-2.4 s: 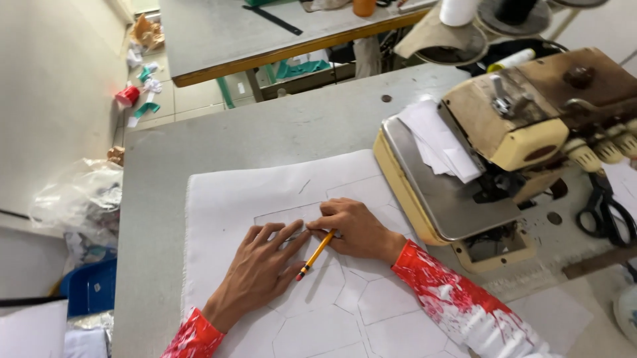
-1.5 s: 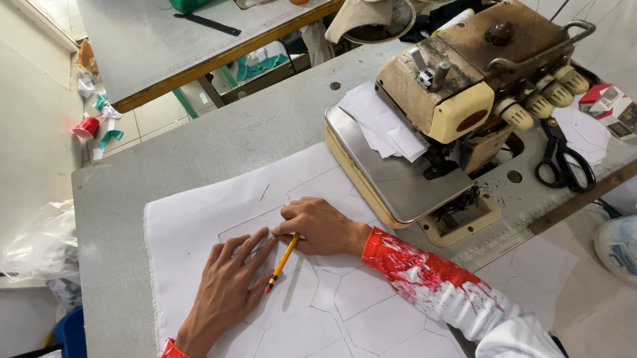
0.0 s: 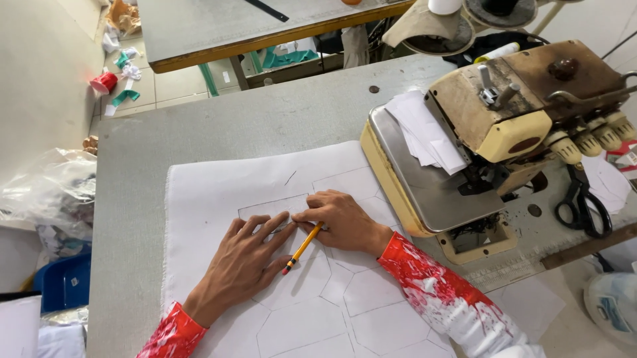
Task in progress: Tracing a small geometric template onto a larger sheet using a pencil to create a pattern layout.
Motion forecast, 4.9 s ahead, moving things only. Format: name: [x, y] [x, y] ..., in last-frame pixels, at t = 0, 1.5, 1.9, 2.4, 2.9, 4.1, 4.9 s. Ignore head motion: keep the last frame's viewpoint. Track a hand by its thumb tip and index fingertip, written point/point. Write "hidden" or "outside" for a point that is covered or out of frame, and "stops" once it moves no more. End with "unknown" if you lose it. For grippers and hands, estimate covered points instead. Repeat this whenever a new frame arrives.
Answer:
yellow pencil: [303, 248] [286, 182] [283, 189] [275, 192] [289, 184] [336, 184] [339, 191]
small geometric template: [276, 211] [264, 224] [266, 226] [265, 225] [268, 223] stops
left hand: [289, 258]/[295, 224] [288, 270]/[288, 233] [292, 272]/[291, 236] [292, 270]/[288, 234] [292, 267]/[290, 233] [293, 261]/[285, 229] [294, 260]/[286, 228]
right hand: [300, 224]/[295, 221] [254, 202]/[259, 196] [251, 202]/[256, 197] [247, 206]/[250, 203] [259, 202]/[264, 198] [306, 188]/[313, 195] [309, 190]/[317, 196]

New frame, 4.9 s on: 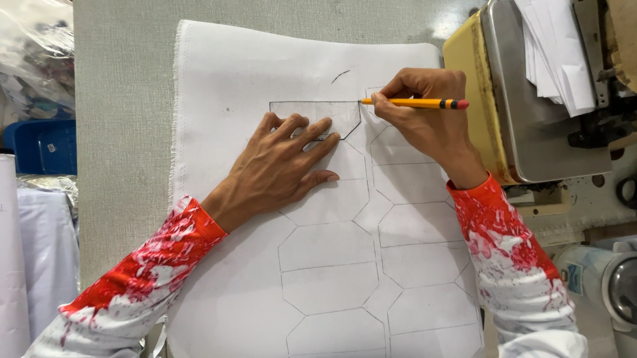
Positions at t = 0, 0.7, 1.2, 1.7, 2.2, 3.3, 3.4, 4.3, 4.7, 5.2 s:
yellow pencil: [414, 102] [410, 134] [401, 143] [374, 163] [430, 135] [448, 131] [430, 130] [337, 117] stops
small geometric template: [316, 119] [315, 120] [316, 118] [317, 118] [315, 119] [312, 119] [310, 119] [300, 114] [314, 116] [313, 116]
left hand: [339, 175]/[333, 136] [339, 176]/[334, 136] [340, 175]/[335, 135] [342, 177]/[337, 135] [340, 177]/[332, 137] [337, 178]/[330, 137] [335, 178]/[328, 138] [332, 169]/[333, 137] [303, 141]/[315, 135] [313, 140]/[344, 126]
right hand: [374, 93]/[382, 103] [366, 118]/[382, 133] [365, 126]/[382, 142] [351, 141]/[365, 156] [382, 115]/[392, 123] [397, 101]/[388, 82] [389, 121]/[371, 107] [325, 115]/[302, 98] [330, 118]/[302, 99] [326, 128]/[301, 99]

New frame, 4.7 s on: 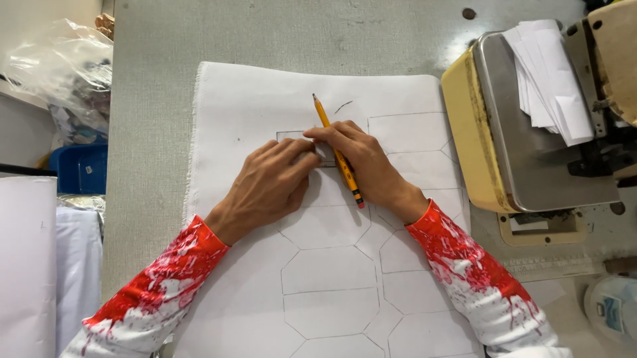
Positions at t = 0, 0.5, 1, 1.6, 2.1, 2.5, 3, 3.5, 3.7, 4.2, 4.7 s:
yellow pencil: [337, 150] [336, 151] [334, 152] [328, 154] [308, 141] [261, 117] [246, 110] [232, 186] [230, 198] [238, 196] [246, 196]
small geometric template: [317, 147] [315, 148] [313, 148] [312, 148] [321, 151] [307, 150] [306, 152] [302, 154] stops
left hand: [306, 170]/[318, 165] [315, 169]/[343, 157] [317, 172]/[342, 163] [319, 179]/[345, 175] [309, 169]/[313, 156] [265, 120]/[267, 103] [246, 112]/[248, 90] [244, 184]/[243, 180] [241, 190]/[240, 198] [255, 189]/[255, 175] [262, 186]/[263, 177]
right hand: [332, 149]/[305, 132] [329, 158]/[304, 133] [322, 155]/[301, 133] [323, 158]/[300, 122] [336, 151]/[317, 132] [333, 152]/[299, 157] [334, 159]/[302, 165] [335, 159]/[286, 161] [335, 160]/[287, 162] [318, 169]/[278, 163] [320, 166]/[278, 164]

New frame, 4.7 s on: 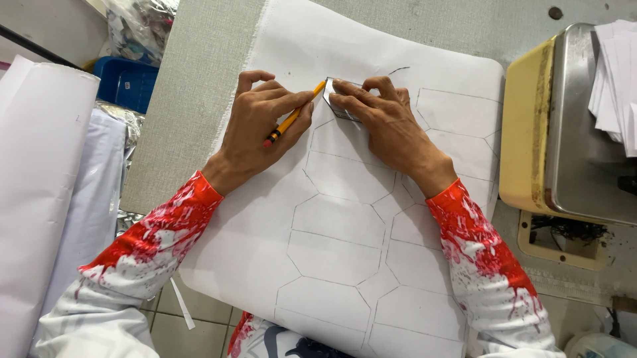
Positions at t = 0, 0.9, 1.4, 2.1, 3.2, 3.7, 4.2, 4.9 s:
yellow pencil: [296, 112] [298, 123] [302, 104] [299, 124] [325, 148] [306, 124] [292, 91] [273, 123]
small geometric template: [352, 101] [353, 100] [353, 99] [354, 99] [353, 97] [354, 97] [356, 95] [410, 179]
large white pattern sheet: [347, 172] [347, 172] [347, 172] [347, 172] [347, 172] [347, 172] [347, 172] [338, 201]
left hand: [313, 107]/[316, 99] [313, 116]/[313, 121] [317, 99]/[320, 103] [315, 116]/[312, 128] [318, 148]/[317, 157] [323, 114]/[309, 132] [312, 91]/[320, 69] [298, 140]/[295, 108]
right hand: [367, 114]/[329, 99] [384, 114]/[332, 97] [385, 115]/[334, 95] [380, 110]/[334, 100] [376, 110]/[331, 102] [371, 110]/[331, 100] [353, 113]/[332, 99] [404, 187]/[413, 153]

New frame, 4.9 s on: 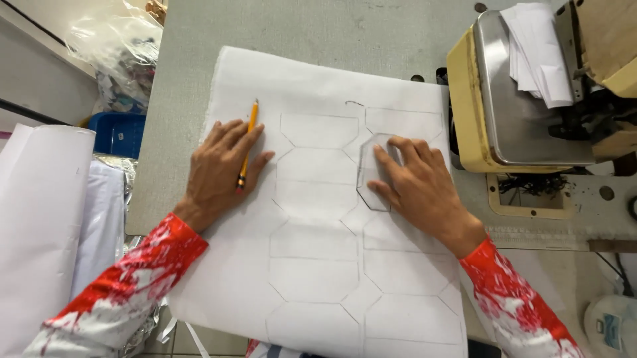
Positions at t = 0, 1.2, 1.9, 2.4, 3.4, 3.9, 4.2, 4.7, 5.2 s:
yellow pencil: [248, 142] hidden [222, 320] [260, 122] [268, 75] [264, 74] [263, 76] [264, 82] [265, 83]
small geometric template: [379, 172] [374, 151] [379, 151] [384, 167] [319, 100] [308, 94] [307, 98] stops
large white pattern sheet: [320, 204] [317, 154] [323, 156] [316, 170] [310, 152] stops
left hand: [273, 154]/[266, 127] [332, 260]/[342, 263] [238, 355]/[240, 318] [277, 132]/[273, 112] [297, 92]/[289, 62] [274, 88]/[288, 65] [288, 87]/[290, 69] [291, 88]/[292, 78] [292, 90]/[291, 79]
right hand: [375, 180]/[377, 149] [366, 159]/[369, 124] [370, 162]/[374, 125] [393, 180]/[380, 144] [350, 99]/[337, 91] [342, 107]/[340, 89] stops

